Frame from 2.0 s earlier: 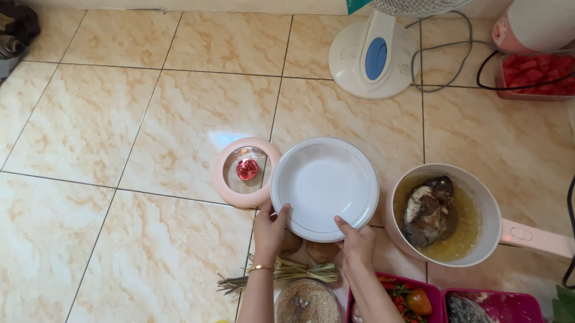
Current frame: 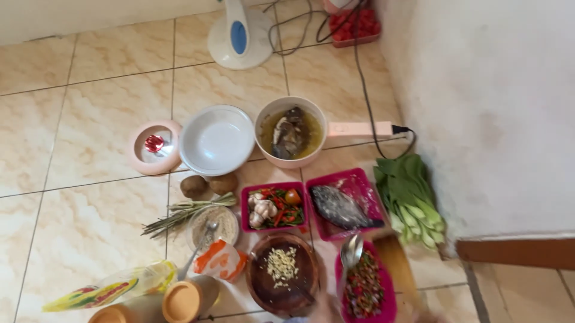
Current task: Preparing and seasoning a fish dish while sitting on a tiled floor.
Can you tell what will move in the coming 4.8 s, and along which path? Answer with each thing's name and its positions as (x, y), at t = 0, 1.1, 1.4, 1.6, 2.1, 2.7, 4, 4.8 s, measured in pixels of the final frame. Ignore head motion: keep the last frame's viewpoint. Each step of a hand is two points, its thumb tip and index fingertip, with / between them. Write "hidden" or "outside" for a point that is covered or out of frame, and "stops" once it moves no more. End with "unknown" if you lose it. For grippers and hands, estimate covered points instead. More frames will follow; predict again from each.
browned fried fish: (289, 134) (293, 131) (292, 131) (293, 130) (295, 129) (295, 131) (305, 126) (304, 131)
metal spoon: (347, 266) (254, 115) (254, 115) (254, 114) (256, 114) (255, 114) (283, 111) (259, 114)
left hand: (305, 268)/(286, 256) (248, 118)/(250, 123) (246, 117)/(250, 123) (247, 116)/(250, 123) (249, 117)/(252, 122) (248, 117)/(253, 121) (278, 124)/(281, 129) (255, 132)/(256, 130)

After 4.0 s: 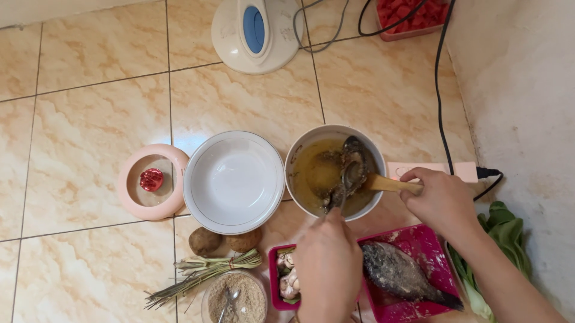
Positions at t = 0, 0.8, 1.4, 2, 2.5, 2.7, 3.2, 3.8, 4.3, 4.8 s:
browned fried fish: (351, 172) (346, 177) (341, 178) (335, 177) (345, 172) (346, 171) (349, 173) (356, 169) stops
metal spoon: (343, 196) (306, 196) (323, 192) (338, 188) (346, 185) (348, 184) (350, 190) stops
wooden spatula: (391, 185) (386, 187) (382, 188) (378, 189) (390, 186) (391, 186) (394, 187) (400, 184) stops
left hand: (339, 222)/(339, 221) (303, 230)/(301, 216) (333, 252)/(321, 207) (342, 253)/(330, 210) (353, 260)/(338, 211) (354, 262)/(340, 212) stops
right hand: (403, 194)/(405, 181) (395, 196)/(397, 184) (389, 196)/(392, 184) (382, 196)/(387, 187) (395, 194)/(400, 182) (398, 194)/(403, 181) (405, 197)/(411, 184) (410, 197)/(417, 186) (410, 197)/(416, 186) (406, 198)/(411, 187)

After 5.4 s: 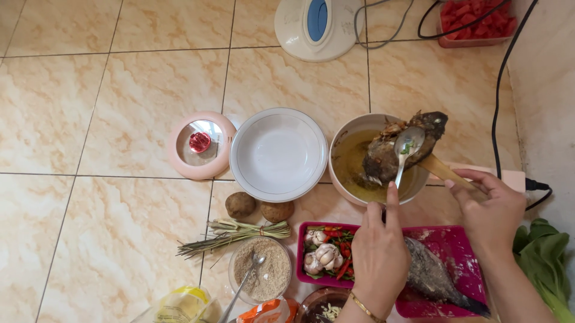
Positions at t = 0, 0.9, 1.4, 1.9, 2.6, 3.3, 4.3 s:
browned fried fish: (403, 149) (391, 136) (264, 137) (257, 150) (260, 149) (267, 149) (281, 152)
metal spoon: (402, 162) (390, 154) (236, 144) (229, 151) (230, 152) (213, 156) (207, 155)
wooden spatula: (444, 171) (436, 154) (287, 131) (269, 138) (248, 138) hidden hidden
left hand: (391, 235)/(386, 185) (396, 229)/(379, 173) (263, 202)/(242, 166) (254, 195)/(236, 168) (252, 186)/(235, 166) (237, 192)/(220, 171) (224, 170)/(218, 177)
right hand: (450, 182)/(457, 174) (454, 163)/(456, 152) (309, 132)/(309, 124) (283, 142)/(286, 133) (263, 126)/(269, 117) (277, 133)/(283, 121) (251, 142)/(258, 133)

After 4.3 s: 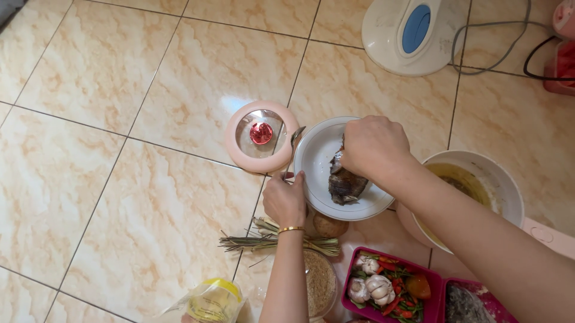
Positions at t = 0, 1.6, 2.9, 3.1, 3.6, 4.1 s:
raw grey fish: (468, 308) (468, 308) (468, 308) (473, 315) outside outside
metal spoon: (292, 154) outside outside stops
left hand: (301, 173)/(291, 178) outside outside outside outside outside
right hand: (353, 155)/(361, 147) outside outside outside outside outside

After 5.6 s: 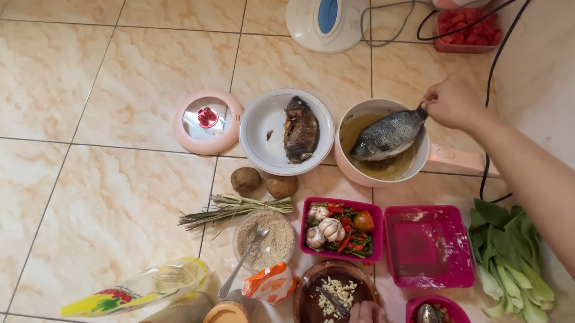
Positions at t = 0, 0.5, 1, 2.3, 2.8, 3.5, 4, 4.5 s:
raw grey fish: (388, 135) (377, 140) (382, 141) (361, 136) stops
orange and white seasoning packet: (270, 284) (270, 284) (270, 284) (445, 156) (429, 115) (423, 120) (431, 132) (327, 296)
right hand: (425, 107)/(425, 104) (402, 116)/(401, 115) (418, 105)/(415, 103) (467, 183)/(462, 159) (439, 125)/(448, 115) (435, 127)/(440, 118) (444, 143)/(437, 138) (374, 308)/(351, 300)

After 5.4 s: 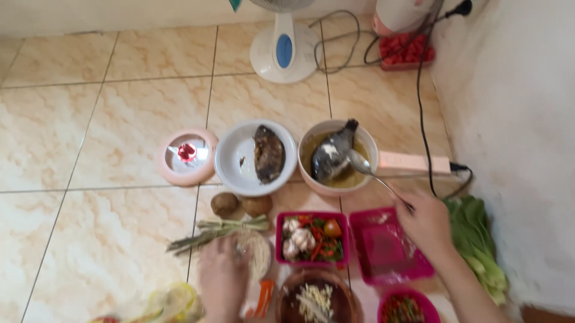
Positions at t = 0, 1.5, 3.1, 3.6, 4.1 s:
metal spoon: (377, 178) (324, 107) hidden hidden hidden
orange and white seasoning packet: (258, 299) hidden (240, 281) (355, 179) (374, 115)
left hand: (248, 251)/(234, 236) (263, 207)/(261, 196) (230, 284)/(225, 276) (332, 164)/(325, 159) (339, 110)/(337, 105)
right hand: (395, 198)/(393, 186) (356, 161)/(347, 153) unknown

